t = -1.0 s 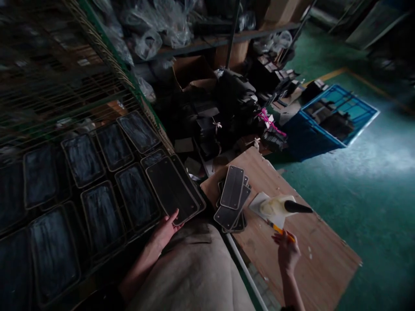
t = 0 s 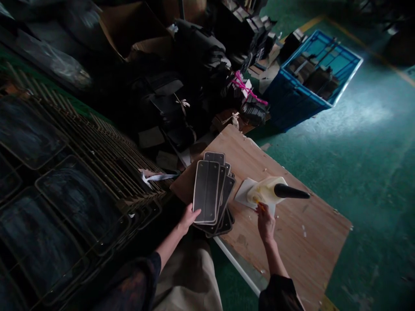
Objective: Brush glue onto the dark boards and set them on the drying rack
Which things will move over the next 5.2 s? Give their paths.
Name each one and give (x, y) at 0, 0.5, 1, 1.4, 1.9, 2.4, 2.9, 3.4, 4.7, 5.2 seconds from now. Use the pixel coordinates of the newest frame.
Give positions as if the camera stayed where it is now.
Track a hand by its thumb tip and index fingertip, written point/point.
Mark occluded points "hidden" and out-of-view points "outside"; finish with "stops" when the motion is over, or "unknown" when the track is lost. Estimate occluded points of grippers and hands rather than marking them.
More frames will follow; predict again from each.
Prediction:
yellow-handled glue brush: (259, 205) (258, 212) (264, 213) (266, 218) (246, 206) (221, 170) (213, 218) (216, 172) (205, 168) (210, 175)
dark rounded board with light edging: (220, 190) (227, 182) (227, 182) (227, 182) (227, 182) hidden hidden hidden hidden hidden
right hand: (259, 207)/(259, 204) (256, 215)/(257, 212) (270, 215)/(269, 214) (271, 226)/(271, 225) (252, 215)/(252, 210) (222, 176)/(221, 172) (217, 229)/(214, 223) (220, 175)/(218, 172) (208, 175)/(207, 172) (213, 179)/(211, 176)

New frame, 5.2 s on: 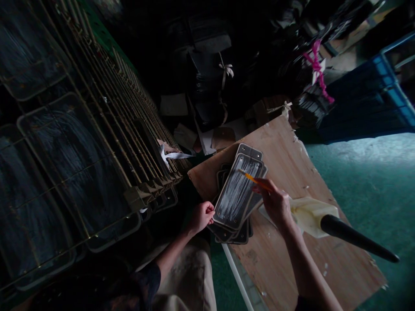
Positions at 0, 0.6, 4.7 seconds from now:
yellow-handled glue brush: (254, 181) (255, 173) (268, 191)
left hand: (215, 212)/(214, 212) (215, 212)/(215, 211) (123, 279)/(136, 255)
right hand: (259, 188)/(254, 182) (258, 185)/(255, 180) (273, 207)/(269, 196)

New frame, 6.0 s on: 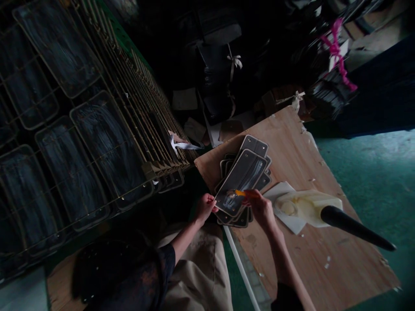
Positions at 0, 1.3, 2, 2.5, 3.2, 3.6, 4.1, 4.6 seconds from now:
yellow-handled glue brush: (241, 194) (251, 171) (262, 161) (254, 181) (254, 204) (241, 217) (235, 221) (248, 217)
right hand: (249, 196)/(245, 193) (259, 173)/(256, 170) (268, 164)/(266, 162) (258, 192)/(255, 185) (258, 212)/(256, 205) (245, 231)/(243, 223) (239, 232)/(237, 225) (251, 226)/(251, 221)

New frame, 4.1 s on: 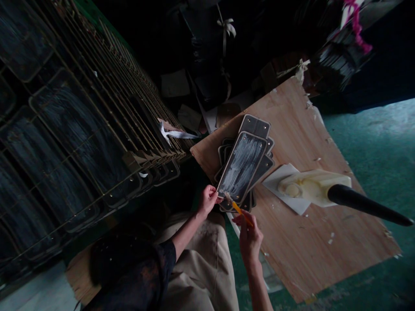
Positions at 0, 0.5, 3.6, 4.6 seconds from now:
yellow-handled glue brush: (237, 208) (251, 203) (272, 236) (302, 209)
dark rounded board with light edging: (242, 168) (242, 169) outside outside
dark rounded board with light edging: (255, 125) (255, 125) (255, 125) (247, 152)
right hand: (242, 219)/(240, 212) (254, 212)/(254, 206) (281, 256)/(280, 240) (301, 214)/(298, 207)

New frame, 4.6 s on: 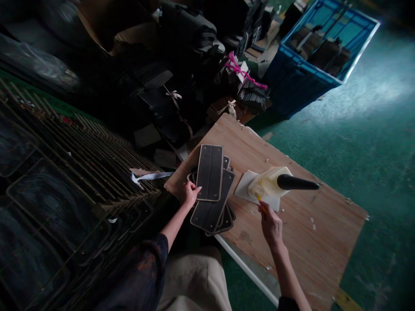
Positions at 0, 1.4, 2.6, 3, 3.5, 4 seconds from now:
yellow-handled glue brush: (261, 204) (271, 223) (212, 219) (211, 196) (206, 197) (200, 196)
dark rounded board with light edging: (209, 173) (208, 192) (203, 192) stops
left hand: (200, 187)/(195, 189) (198, 208)/(193, 209) (195, 216)/(191, 218) stops
right hand: (260, 209)/(260, 204) (277, 228)/(275, 226) (216, 231)/(213, 224) (217, 201)/(214, 197) (208, 206)/(206, 202) (207, 198)/(204, 196)

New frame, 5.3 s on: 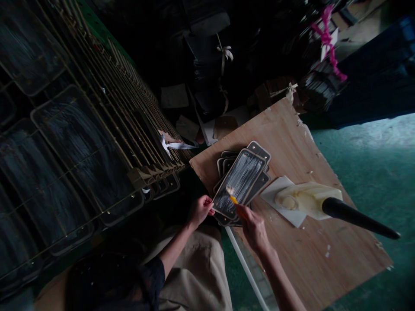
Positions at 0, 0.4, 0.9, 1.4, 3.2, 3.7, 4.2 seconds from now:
yellow-handled glue brush: (234, 200) (248, 206) (269, 180) (227, 213) hidden hidden (309, 258)
dark rounded board with light edging: (238, 183) (239, 183) (240, 183) (240, 181) hidden outside outside
left hand: (213, 203)/(213, 203) (215, 203)/(212, 203) (214, 202)/(214, 203) (217, 203)/(215, 202) outside outside unknown
right hand: (241, 213)/(235, 207) (254, 216)/(250, 210) (272, 191)/(270, 183) (235, 221)/(230, 216) unknown

